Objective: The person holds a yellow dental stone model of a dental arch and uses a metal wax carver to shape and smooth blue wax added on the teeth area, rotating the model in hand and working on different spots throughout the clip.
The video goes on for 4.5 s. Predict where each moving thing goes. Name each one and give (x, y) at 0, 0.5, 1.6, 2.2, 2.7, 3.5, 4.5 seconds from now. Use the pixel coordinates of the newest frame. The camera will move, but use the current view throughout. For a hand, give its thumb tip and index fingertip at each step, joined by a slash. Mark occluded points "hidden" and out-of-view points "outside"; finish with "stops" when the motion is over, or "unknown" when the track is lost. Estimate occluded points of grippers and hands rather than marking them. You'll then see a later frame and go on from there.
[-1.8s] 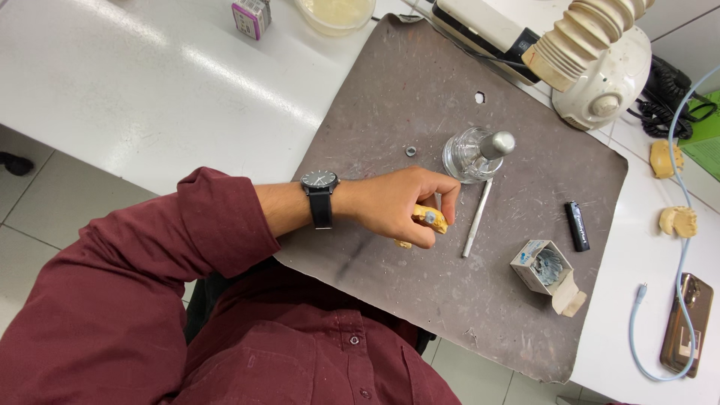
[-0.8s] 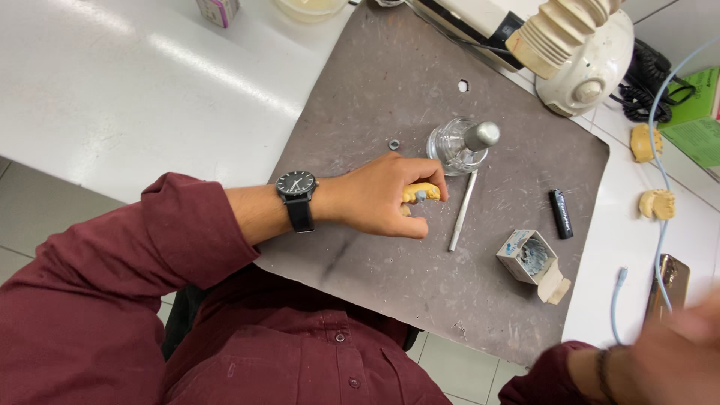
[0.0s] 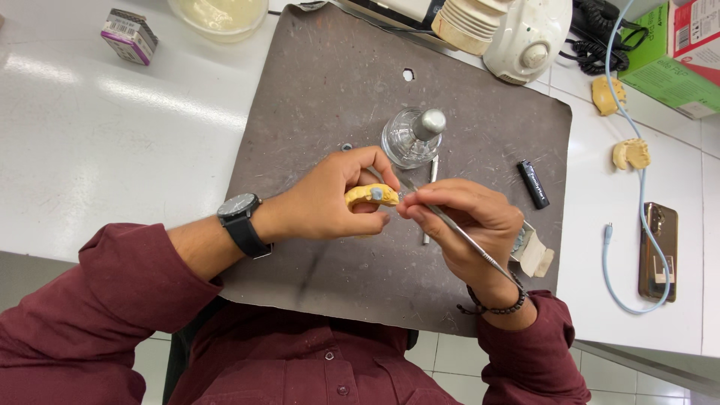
yellow dental arch model with blue wax: (372, 196) (376, 190) (365, 203) (363, 208) (373, 215) (372, 207) (370, 207)
thin double-ended metal wax carver: (464, 235) (504, 212) (470, 269) (466, 275) (472, 283) (462, 282) (462, 282)
left hand: (382, 222)/(390, 192) (400, 224)/(404, 203) (392, 217)/(395, 191) (390, 217)/(394, 192) (386, 212)/(400, 182) stops
right hand: (414, 212)/(418, 196) (445, 205)/(446, 189) (403, 219)/(426, 222) (401, 224)/(422, 229) (406, 230)/(430, 227) (398, 225)/(420, 228) (396, 223)/(417, 231)

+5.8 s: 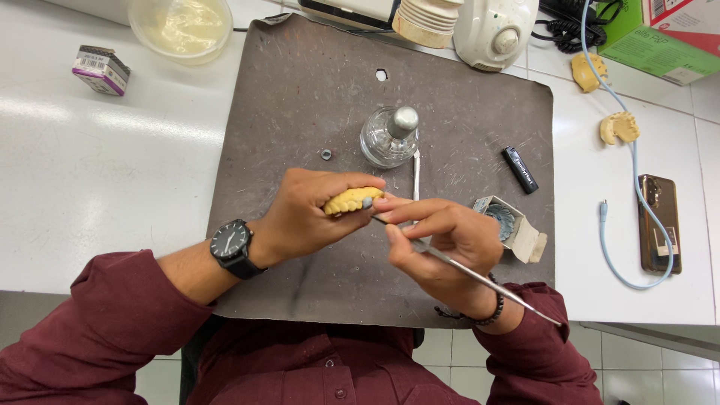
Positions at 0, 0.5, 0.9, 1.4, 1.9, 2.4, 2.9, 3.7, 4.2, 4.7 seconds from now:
yellow dental arch model with blue wax: (353, 200) (357, 200) (354, 192) (349, 194) (349, 184) (359, 180) (382, 172) (376, 171) (375, 179) (376, 183)
thin double-ended metal wax carver: (467, 270) (523, 241) (486, 223) (461, 213) (461, 223) (466, 212) (474, 210) (533, 151) (459, 154) (459, 154)
craft knife with thick silver handle: (417, 187) (417, 187) (417, 187) (417, 187) (417, 187) (417, 187) (417, 187) (417, 187) (414, 190) (575, 199)
left hand: (377, 215)/(382, 181) (383, 229)/(375, 211) (383, 227)/(373, 202) (378, 230)/(365, 207) (380, 215)/(372, 189) (367, 186)/(385, 168) (368, 179)/(392, 146) (360, 191)/(379, 143) (359, 203)/(381, 146) (360, 204)/(382, 153)
right hand: (392, 225)/(413, 225) (503, 186)/(446, 159) (458, 195)/(415, 200) (389, 209)/(393, 195) (394, 204)/(401, 197) (403, 190)/(412, 179) (416, 177)/(428, 167) (486, 142)/(502, 136) (414, 180)/(425, 160) (551, 138)/(549, 135)

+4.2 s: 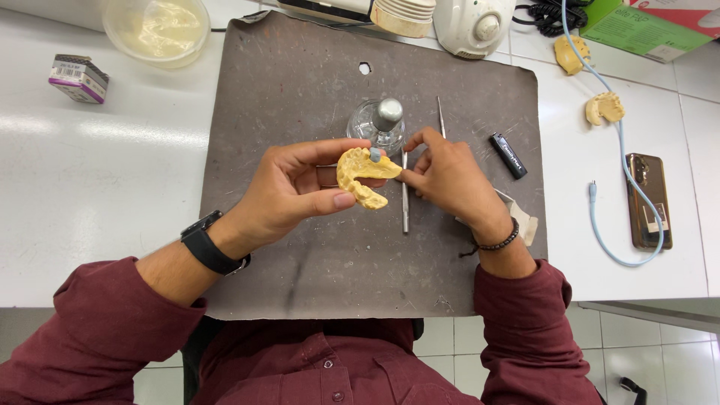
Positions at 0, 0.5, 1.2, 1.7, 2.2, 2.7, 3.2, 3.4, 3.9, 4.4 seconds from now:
yellow dental arch model with blue wax: (364, 173) (366, 178) (365, 186) (361, 187) (360, 188) (359, 188) (359, 190) (359, 190) (342, 204) (353, 199)
craft knife with thick silver handle: (405, 182) (559, 181) (459, 219) (445, 228) (444, 226) (443, 225) (445, 225) (446, 226) (474, 209) (467, 214)
left hand: (350, 198)/(369, 140) (351, 199)/(370, 147) (354, 214)/(371, 153) (352, 208)/(368, 157) (352, 209)/(370, 156) (352, 210)/(368, 156) (351, 211)/(368, 158) (351, 212)/(368, 155) (328, 210)/(369, 163) (342, 202)/(368, 150)
right hand: (405, 172)/(415, 152) (536, 122)/(534, 118) (398, 193)/(412, 177) (385, 198)/(398, 191) (384, 196)/(396, 190) (384, 197)/(395, 192) (385, 200)/(397, 194) (385, 201)/(397, 195) (414, 179)/(425, 171) (407, 192)/(418, 183)

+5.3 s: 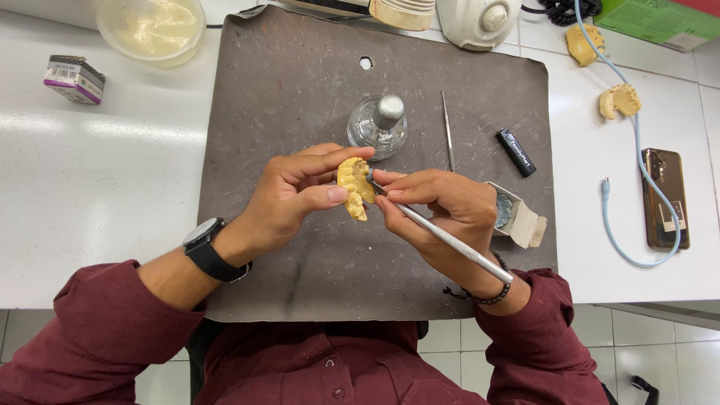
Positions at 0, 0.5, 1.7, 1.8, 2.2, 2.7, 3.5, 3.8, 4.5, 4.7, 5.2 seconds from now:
yellow dental arch model with blue wax: (356, 187) (354, 187) (333, 174) (328, 170) (317, 166) (333, 188) stops
thin double-ended metal wax carver: (449, 142) (449, 142) (449, 142) (449, 142) (452, 146) (457, 229) (391, 253) (398, 253) stops
craft knife with thick silver handle: (442, 234) (441, 237) (502, 147) (455, 132) (413, 154) stops
left hand: (341, 194)/(368, 156) (339, 193)/(368, 157) (309, 155)/(358, 143) (303, 149)/(356, 141) (291, 123)/(359, 154) (319, 160)/(355, 188) (324, 162)/(354, 187) (322, 161)/(361, 186) stops
right hand: (380, 203)/(395, 196) (378, 205)/(392, 199) (453, 143)/(463, 170) (445, 139)/(459, 153) (453, 157)/(461, 150) (434, 208)/(424, 201) (349, 223)/(355, 211) (353, 214)/(362, 211) (348, 218)/(360, 216) stops

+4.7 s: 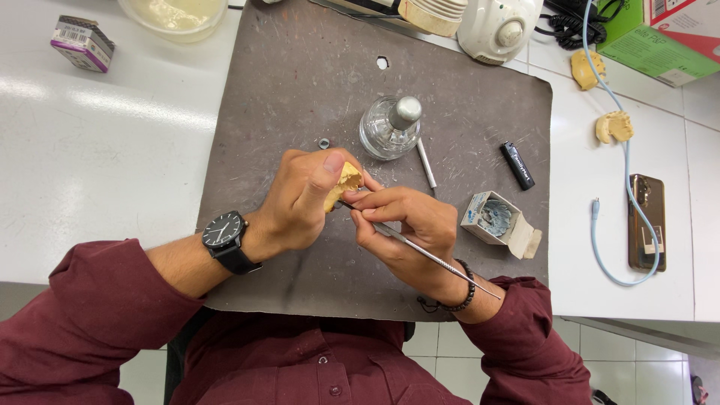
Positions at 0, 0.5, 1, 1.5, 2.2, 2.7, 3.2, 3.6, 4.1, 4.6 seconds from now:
yellow dental arch model with blue wax: (345, 182) (344, 184) (344, 184) (345, 185) (345, 185) (345, 186) (345, 186) (344, 186) (330, 171) (332, 169)
thin double-ended metal wax carver: (420, 250) (416, 248) (416, 251) (415, 254) (417, 255) (417, 255) (420, 257) (414, 256) (484, 257) (488, 256)
left hand: (335, 157)/(367, 186) (336, 156)/(367, 187) (334, 157)/(361, 187) (333, 157)/(359, 186) (332, 158)/(359, 185) (332, 160)/(358, 186) (334, 160)/(368, 189) (334, 160)/(357, 188) (299, 120)/(356, 179) (298, 112)/(359, 168)
right hand: (353, 215)/(366, 214) (351, 216)/(363, 215) (350, 217)/(361, 215) (351, 215)/(364, 216) (351, 219)/(363, 219) (351, 220)/(363, 219) (355, 217)/(366, 217) (350, 219)/(363, 219) (434, 198)/(433, 190) (445, 201)/(409, 189)

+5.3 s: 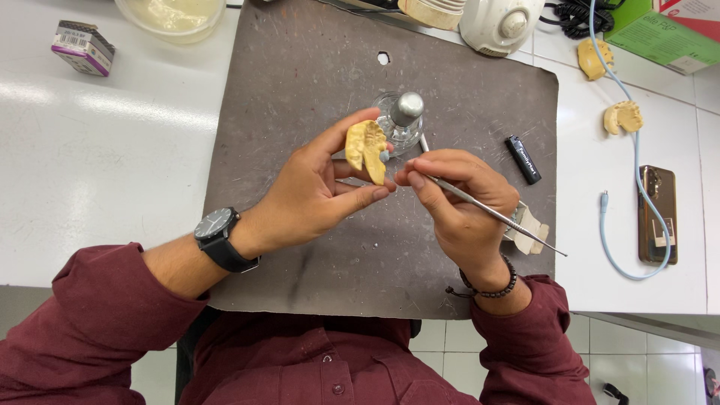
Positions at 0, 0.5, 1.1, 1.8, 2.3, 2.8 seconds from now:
yellow dental arch model with blue wax: (367, 151) (370, 175) stops
thin double-ended metal wax carver: (484, 208) (479, 226) (464, 232) stops
left hand: (378, 195)/(378, 110) (379, 211)/(386, 128) (373, 208)/(388, 133) (373, 209)/(387, 134) stops
right hand: (416, 177)/(419, 165) (402, 189)/(414, 184) (388, 190)/(403, 189) stops

